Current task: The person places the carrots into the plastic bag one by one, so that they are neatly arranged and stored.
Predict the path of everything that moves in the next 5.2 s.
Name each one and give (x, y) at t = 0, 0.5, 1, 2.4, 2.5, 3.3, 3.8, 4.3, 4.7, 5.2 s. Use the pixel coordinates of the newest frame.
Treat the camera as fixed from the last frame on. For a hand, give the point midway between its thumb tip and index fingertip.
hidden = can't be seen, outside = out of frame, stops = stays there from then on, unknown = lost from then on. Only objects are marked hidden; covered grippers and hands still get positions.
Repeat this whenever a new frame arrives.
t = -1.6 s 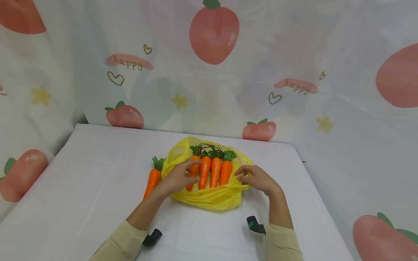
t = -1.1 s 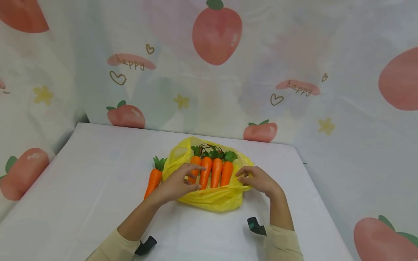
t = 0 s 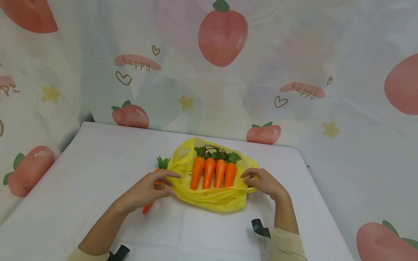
orange carrot with green leaves: (155, 188) (155, 188) (155, 188) (157, 187) (157, 187) (155, 177) (159, 179) (166, 185) (172, 192) (188, 200)
yellow plastic bag: (213, 178) (218, 178) (222, 178) stops
left hand: (186, 185) (174, 182) (167, 177) (171, 184) (171, 183) (170, 176) (173, 178) (179, 184) (184, 188) (196, 194)
right hand: (250, 179) (254, 178) (259, 177) stops

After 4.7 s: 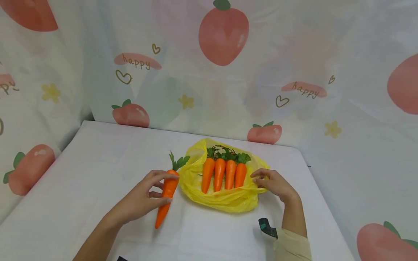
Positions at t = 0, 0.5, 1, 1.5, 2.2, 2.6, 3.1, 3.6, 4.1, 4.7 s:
orange carrot with green leaves: (167, 196) (178, 199) (188, 198) (196, 196) (203, 191) (208, 190) (210, 184) (208, 177) (206, 174) (200, 170)
left hand: (183, 188) (195, 194) (205, 194) (212, 191) (219, 186) (224, 184) (224, 176) (221, 171) (217, 166) (211, 161)

